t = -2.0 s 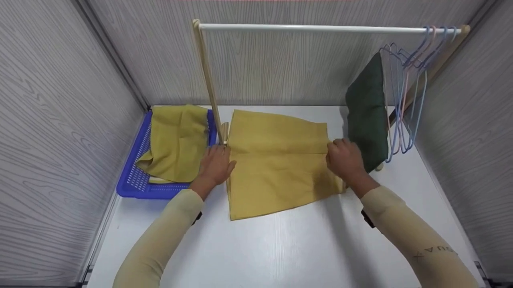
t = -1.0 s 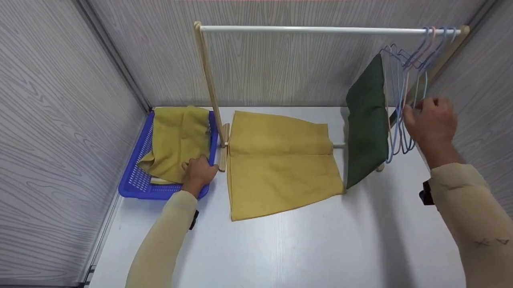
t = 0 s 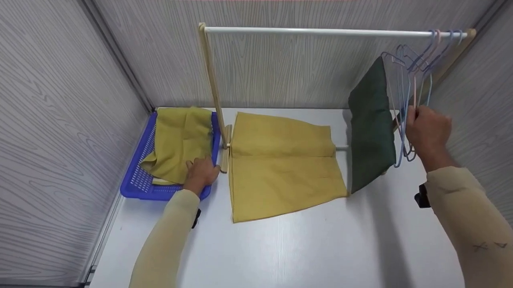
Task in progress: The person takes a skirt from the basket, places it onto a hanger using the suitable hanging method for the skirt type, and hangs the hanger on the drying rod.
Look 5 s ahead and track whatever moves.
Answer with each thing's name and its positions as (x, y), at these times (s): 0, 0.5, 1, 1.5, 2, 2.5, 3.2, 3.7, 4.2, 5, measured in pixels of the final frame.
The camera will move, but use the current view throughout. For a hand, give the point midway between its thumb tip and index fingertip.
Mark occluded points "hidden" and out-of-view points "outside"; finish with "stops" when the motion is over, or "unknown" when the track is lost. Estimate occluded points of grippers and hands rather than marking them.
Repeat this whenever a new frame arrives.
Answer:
pink wire hanger: (414, 94) (417, 92) (415, 95) (388, 113) (357, 133) (321, 156) (283, 174) (251, 181) (278, 164) (321, 144)
right hand: (409, 111) (406, 107) (404, 109) (375, 129) (340, 154) (301, 176) (255, 201) (245, 203) (269, 181) (315, 155)

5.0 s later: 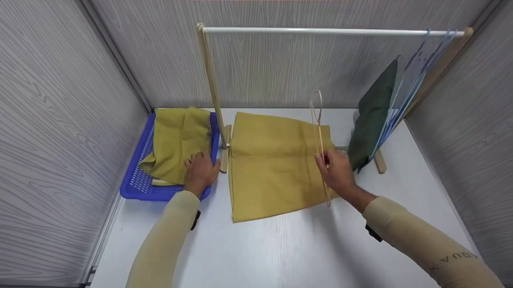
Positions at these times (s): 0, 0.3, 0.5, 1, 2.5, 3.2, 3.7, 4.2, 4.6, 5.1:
mustard yellow skirt: (282, 166) (282, 166) (282, 166) (282, 163) (278, 166) (268, 163) (269, 162) (273, 165) (274, 166) (275, 169)
pink wire hanger: (321, 144) (333, 144) (339, 145) (346, 146) (347, 153) (344, 152) (334, 153) (323, 157) stops
left hand: (211, 154) (211, 151) (223, 150) (272, 167) (302, 202) (288, 185) (294, 183) (306, 184) (315, 179) (318, 176)
right hand: (315, 155) (331, 152) (336, 152) (344, 155) (351, 162) (350, 160) (334, 158) (322, 168) (321, 161) (320, 158)

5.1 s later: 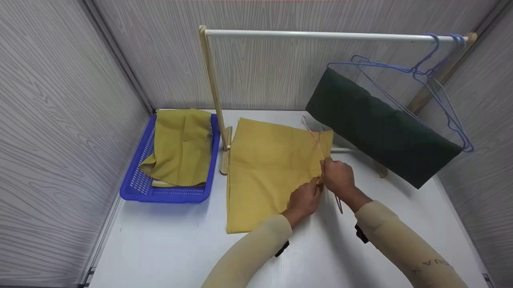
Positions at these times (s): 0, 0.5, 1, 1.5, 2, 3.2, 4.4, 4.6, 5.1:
pink wire hanger: (323, 160) (319, 161) (323, 162) (332, 167) (336, 161) (314, 170) (308, 183) (301, 183) (293, 180)
left hand: (319, 180) (329, 195) (325, 209) (316, 186) (309, 166) (300, 173) (301, 166) (298, 165) (291, 160)
right hand: (322, 162) (318, 167) (323, 168) (333, 171) (337, 163) (315, 177) (320, 184) stops

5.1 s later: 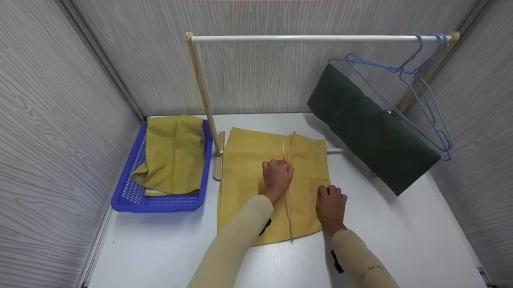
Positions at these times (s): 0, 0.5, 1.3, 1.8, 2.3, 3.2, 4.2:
mustard yellow skirt: (271, 184) (271, 184) (271, 184) (271, 184) (271, 184) (278, 180) (290, 170)
pink wire hanger: (288, 182) (281, 182) (274, 181) (273, 181) (276, 180) (279, 171) (311, 141)
left hand: (284, 163) (276, 160) (271, 159) (270, 160) (273, 161) (278, 153) (210, 158)
right hand: (316, 187) (316, 187) (316, 187) (316, 187) (314, 187) (275, 187) (313, 155)

